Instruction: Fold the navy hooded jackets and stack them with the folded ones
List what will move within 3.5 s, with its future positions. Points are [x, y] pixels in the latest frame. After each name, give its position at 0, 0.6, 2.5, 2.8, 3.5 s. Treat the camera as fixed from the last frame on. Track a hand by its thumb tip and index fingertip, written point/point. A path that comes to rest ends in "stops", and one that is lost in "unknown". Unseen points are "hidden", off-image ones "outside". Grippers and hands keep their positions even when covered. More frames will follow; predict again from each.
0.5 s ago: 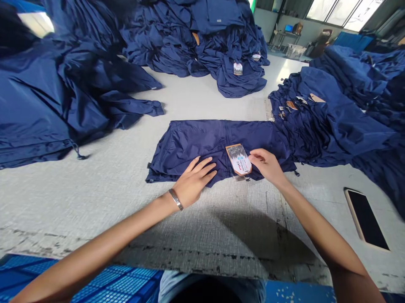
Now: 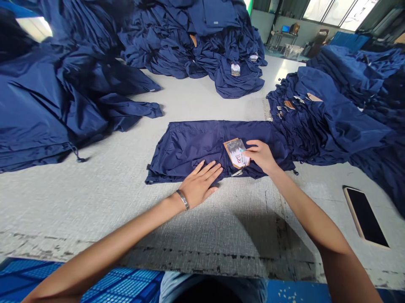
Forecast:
folded navy jacket with hang tag: [220, 150] [220, 150] [225, 161] [229, 162] [231, 161]
left hand: [216, 187]/[224, 170] [220, 166]/[222, 152] [175, 155]/[173, 159] [182, 160]/[177, 158] [182, 153]/[180, 148]
right hand: [242, 152]/[245, 145] [229, 162]/[226, 149] [274, 161]/[273, 162] [278, 167]/[274, 163] [277, 167]/[276, 161]

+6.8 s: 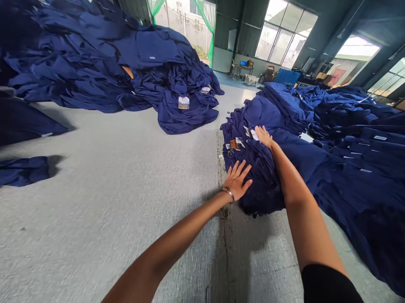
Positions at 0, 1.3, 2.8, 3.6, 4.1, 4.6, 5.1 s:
folded navy jacket with hang tag: [266, 160] [260, 136] stops
navy hooded jacket: [22, 130] [22, 130] outside outside [128, 212] [211, 220] [215, 236]
left hand: [251, 181]/[251, 166] [29, 270]/[46, 241] unknown
right hand: [253, 129]/[254, 126] [139, 195]/[145, 190] outside outside [201, 120]/[210, 105] [257, 175]/[256, 168] [102, 209]/[118, 194]

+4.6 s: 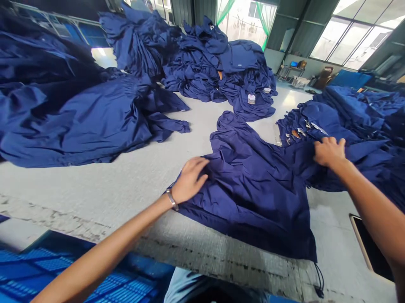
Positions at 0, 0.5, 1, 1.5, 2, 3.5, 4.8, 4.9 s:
navy hooded jacket: [256, 189] [266, 193] [265, 191] [260, 192] [256, 192] [232, 202] stops
left hand: [207, 174]/[210, 162] [236, 223]/[245, 201] [237, 156]/[238, 155] [252, 151]/[253, 153] [206, 118]/[209, 118] [165, 161]/[158, 161] [199, 170]/[199, 159] [204, 176]/[206, 162]
right hand: [315, 153]/[313, 149] [217, 150]/[221, 146] [284, 149]/[277, 145] [283, 151]/[275, 148] [281, 150]/[271, 149] [259, 172]/[257, 170] [268, 162]/[270, 156] [265, 166]/[266, 158]

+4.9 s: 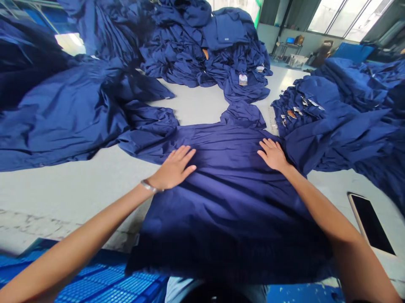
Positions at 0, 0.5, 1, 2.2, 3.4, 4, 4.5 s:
navy hooded jacket: [228, 192] [227, 172] [228, 157] [232, 160] [230, 165] [223, 195] [220, 189]
left hand: [193, 166]/[195, 151] [194, 177]/[197, 162] [200, 154]/[201, 143] [189, 190]/[194, 188] [178, 183]/[177, 170] [194, 181]/[191, 165] [183, 144]/[175, 139]
right hand: [260, 151]/[261, 142] [257, 147]/[258, 139] [252, 135]/[253, 130] [275, 198]/[266, 197] [276, 193]/[282, 180] [248, 187]/[250, 172] [266, 156]/[266, 148]

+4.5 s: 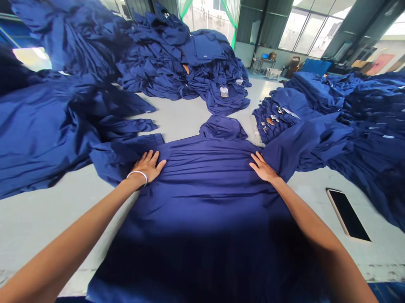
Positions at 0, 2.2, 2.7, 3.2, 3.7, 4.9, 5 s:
navy hooded jacket: [209, 202] [240, 189] [224, 202] [219, 207] [220, 206] stops
left hand: [167, 159]/[158, 154] [245, 128]/[250, 134] [217, 143]/[214, 145] [173, 159]/[166, 152] [187, 178]/[177, 184] [179, 168]/[175, 154] [186, 176]/[188, 162]
right hand: [252, 163]/[252, 156] [276, 140]/[273, 127] [260, 167]/[260, 168] [265, 176]/[261, 167] [272, 155]/[266, 155] [254, 167]/[253, 159] [253, 168]/[252, 159]

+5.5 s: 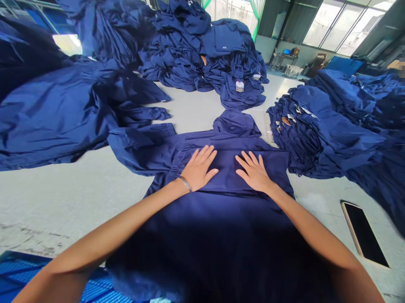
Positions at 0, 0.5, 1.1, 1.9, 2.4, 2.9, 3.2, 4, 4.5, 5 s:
navy hooded jacket: [218, 200] [217, 201] [218, 188] [217, 192] [217, 191] [224, 192] [229, 193] stops
left hand: [217, 169]/[216, 153] [212, 168]/[210, 156] [203, 156]/[204, 145] [193, 154]/[200, 132] [164, 139]/[152, 125] [174, 168]/[180, 161] [183, 166]/[186, 160] [170, 169]/[182, 161] [195, 135]/[202, 133] [195, 135]/[194, 138]
right hand: [237, 170]/[235, 158] [229, 173]/[229, 160] [233, 161]/[232, 152] [242, 151]/[239, 153] [174, 131]/[179, 123] [267, 136]/[255, 133] [281, 150]/[281, 150] [288, 166]/[287, 169] [273, 149]/[279, 155] [290, 148]/[294, 154]

